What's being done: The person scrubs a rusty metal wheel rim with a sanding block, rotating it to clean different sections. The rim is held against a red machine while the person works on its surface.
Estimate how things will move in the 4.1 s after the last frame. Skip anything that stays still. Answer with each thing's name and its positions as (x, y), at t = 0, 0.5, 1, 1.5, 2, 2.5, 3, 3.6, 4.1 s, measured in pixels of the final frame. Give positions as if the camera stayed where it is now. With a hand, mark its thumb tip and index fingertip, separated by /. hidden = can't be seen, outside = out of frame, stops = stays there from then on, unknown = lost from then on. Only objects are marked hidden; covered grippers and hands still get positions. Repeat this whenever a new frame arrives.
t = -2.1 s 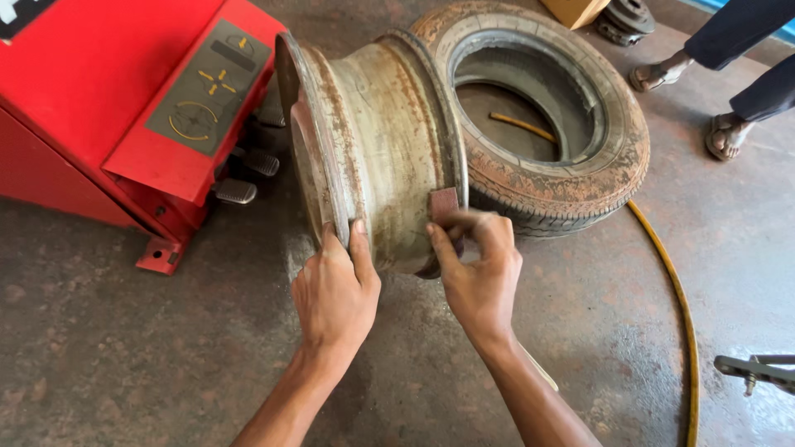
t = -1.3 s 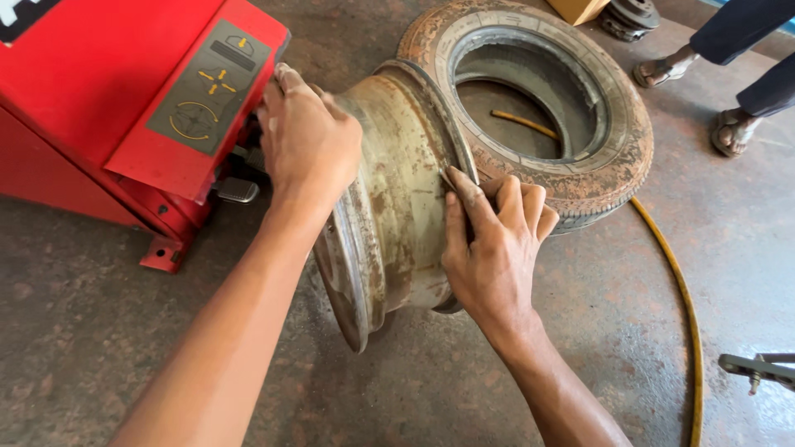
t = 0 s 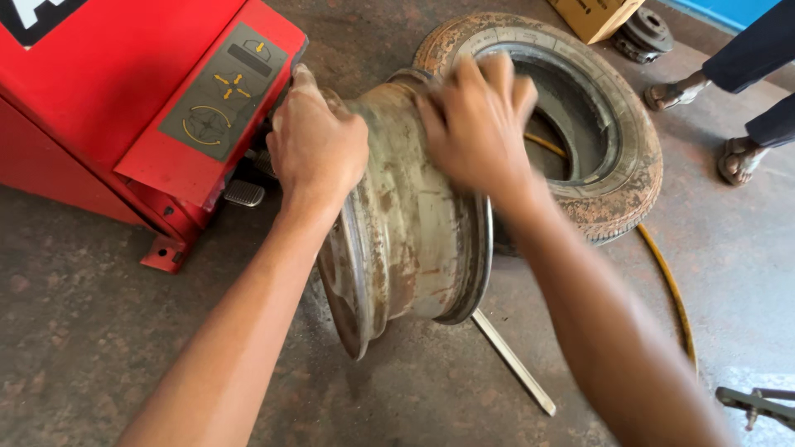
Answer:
rusty metal wheel rim: (395, 209) (391, 201) (387, 202) (387, 199) (384, 202) (384, 192) (380, 194) (382, 185) (378, 192)
folded brown sandpaper with blue backing: (442, 145) (439, 111) (420, 206) (452, 157) (450, 188) (447, 218) (448, 144) (476, 178) (412, 206)
left hand: (334, 102)/(293, 64) (332, 97)/(315, 83) (329, 90)/(310, 72) (321, 88)/(298, 67) (323, 95)/(300, 71) (326, 88)/(308, 77) (319, 80)/(300, 63) (318, 59)/(276, 39) (351, 223)/(318, 191)
right hand: (422, 102)/(431, 106) (445, 138)/(442, 131) (427, 203)/(425, 187) (448, 172)/(449, 159) (436, 159)/(439, 152) (440, 219)/(449, 197) (438, 160)/(441, 153) (478, 192)/(479, 179) (414, 213)/(437, 181)

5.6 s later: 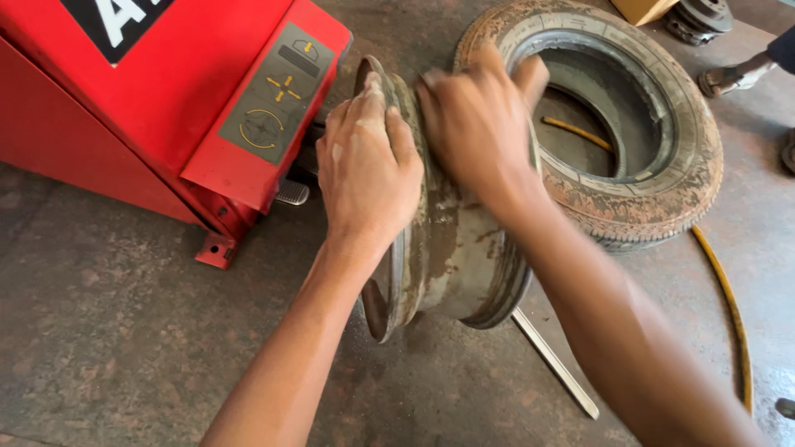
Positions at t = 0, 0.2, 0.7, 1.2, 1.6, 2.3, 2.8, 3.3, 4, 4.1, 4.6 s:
folded brown sandpaper with blue backing: (425, 82) (437, 130) (422, 79) (426, 125) (426, 93) hidden hidden (456, 165) hidden hidden hidden
right hand: (420, 80)/(434, 93) (442, 139)/(449, 145) (419, 87)/(435, 98) (434, 129)/(446, 145) (433, 102)/(448, 117) (455, 122)/(470, 136) (457, 112)/(473, 138) (460, 172)/(471, 176) (443, 161)/(454, 122) (450, 183)/(459, 138) (440, 171)/(452, 136)

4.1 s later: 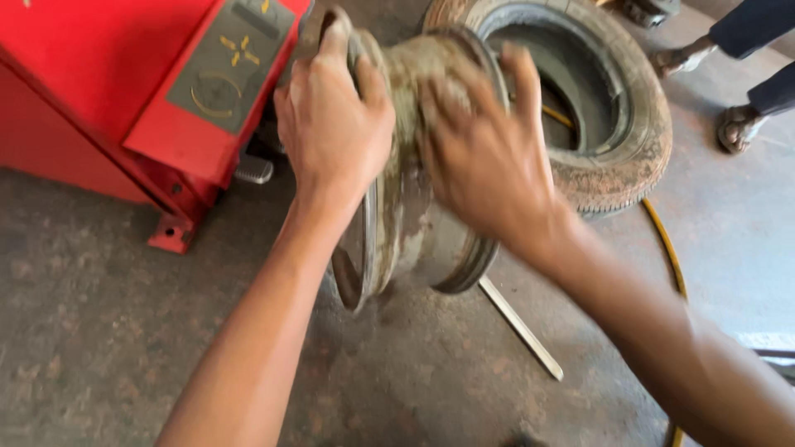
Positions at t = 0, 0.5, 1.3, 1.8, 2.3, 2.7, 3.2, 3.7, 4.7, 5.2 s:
rusty metal wheel rim: (410, 161) (408, 162) (411, 166) (412, 160) (427, 168) (412, 158) (417, 158) (412, 142) (415, 130) (415, 130)
left hand: (364, 66)/(335, 18) (370, 66)/(337, 20) (364, 77)/(341, 39) (369, 73)/(347, 31) (372, 65)/(353, 26) (362, 34)/outside (363, 31)/(346, 9) (364, 8)/(359, 5) (453, 218)/(448, 210) (452, 224)/(456, 221)
right hand: (426, 149)/(435, 101) (416, 134)/(427, 99) (409, 141)/(435, 99) (428, 147)/(429, 93) (410, 113)/(402, 77) (405, 150)/(406, 101) (397, 77)/(407, 53) (411, 137)/(428, 82) (476, 225)/(477, 191) (464, 237)/(467, 202)

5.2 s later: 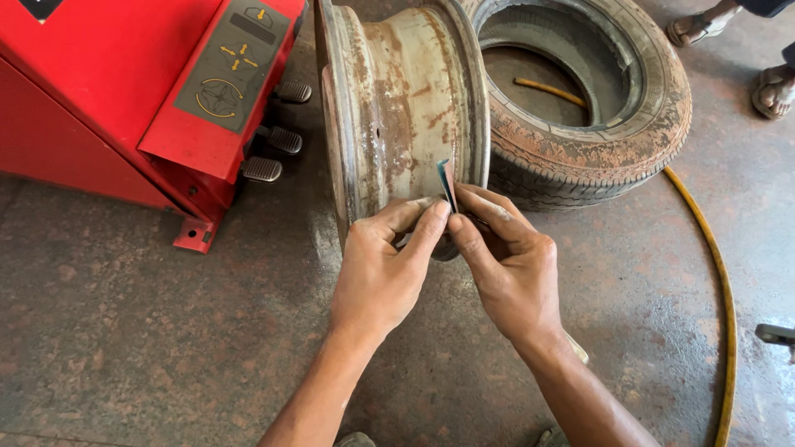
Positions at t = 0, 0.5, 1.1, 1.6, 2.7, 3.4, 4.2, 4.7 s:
rusty metal wheel rim: (404, 122) (404, 122) (404, 122) (404, 122) (406, 156) stops
folded brown sandpaper with blue backing: (447, 186) (457, 236) (458, 215) (506, 188) (457, 164) (423, 28) (427, 28) (416, 27)
left hand: (440, 211)/(447, 209) (430, 233)/(434, 228) (423, 225)/(436, 208) (421, 216)/(433, 184) (357, 69)/(323, 51) (357, 78)/(328, 65) (353, 77)/(326, 59) (355, 76)/(326, 57)
right hand: (455, 224)/(456, 190) (479, 223)/(467, 214) (533, 201)/(474, 199) (515, 193)/(496, 190) (455, 192)/(472, 150) (422, 51)/(441, 59) (431, 51)/(442, 42) (416, 30)/(420, 27)

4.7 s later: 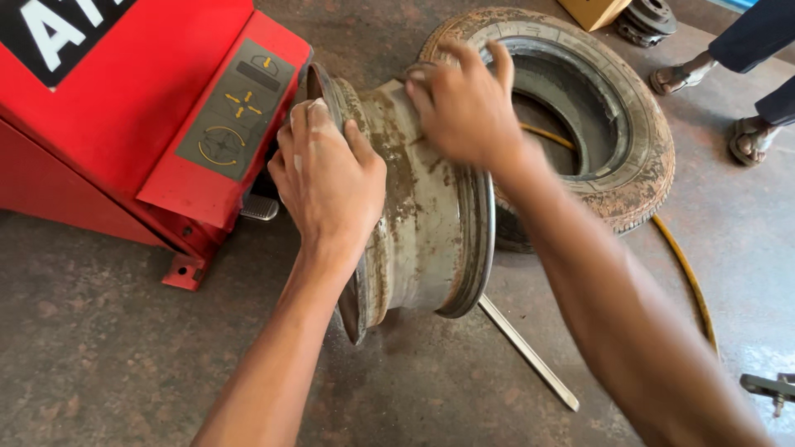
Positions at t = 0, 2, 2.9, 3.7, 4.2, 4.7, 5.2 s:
rusty metal wheel rim: (402, 201) (399, 180) (396, 167) (400, 189) (392, 184) (400, 186) (396, 177)
folded brown sandpaper with blue backing: (414, 77) hidden (445, 233) (416, 66) (439, 102) (445, 169) (442, 204)
left hand: (352, 125)/(323, 105) (369, 245)/(335, 232) (376, 247)/(351, 241) (352, 136)/(314, 108) (344, 105)/(313, 86) (345, 104)/(305, 78) (347, 99)/(309, 74)

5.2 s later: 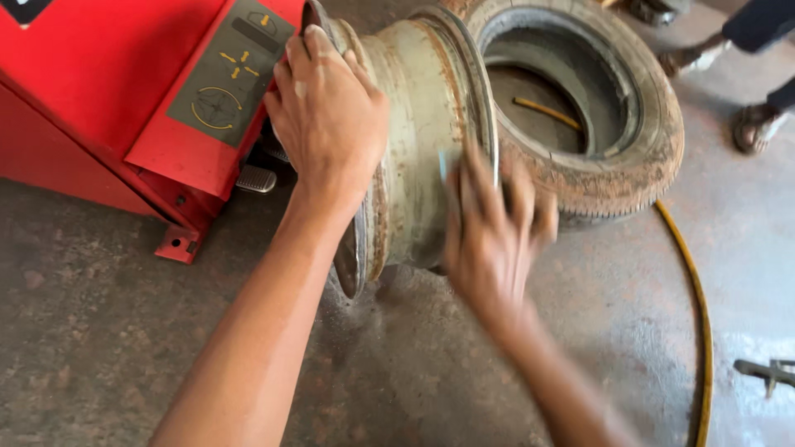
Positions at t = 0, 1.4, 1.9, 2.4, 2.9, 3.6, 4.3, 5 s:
rusty metal wheel rim: (401, 144) (406, 153) (401, 153) (399, 162) (404, 161) (410, 164) (414, 173) (416, 179)
folded brown sandpaper with blue backing: (448, 171) (463, 122) (455, 153) (563, 58) (511, 145) (502, 137) (489, 98) (442, 28)
left hand: (350, 59)/(309, 32) (361, 69)/(323, 45) (350, 53)/(327, 43) (353, 81)/(318, 58) (356, 71)/(312, 49) (356, 70)/(325, 58) (358, 74)/(328, 59) (358, 80)/(325, 64)
right hand: (448, 185)/(454, 154) (464, 147)/(457, 117) (458, 169)/(454, 131) (572, 69)/(558, 60) (492, 141)/(521, 144) (481, 111)/(500, 115) (474, 81)/(491, 80) (458, 41)/(468, 39)

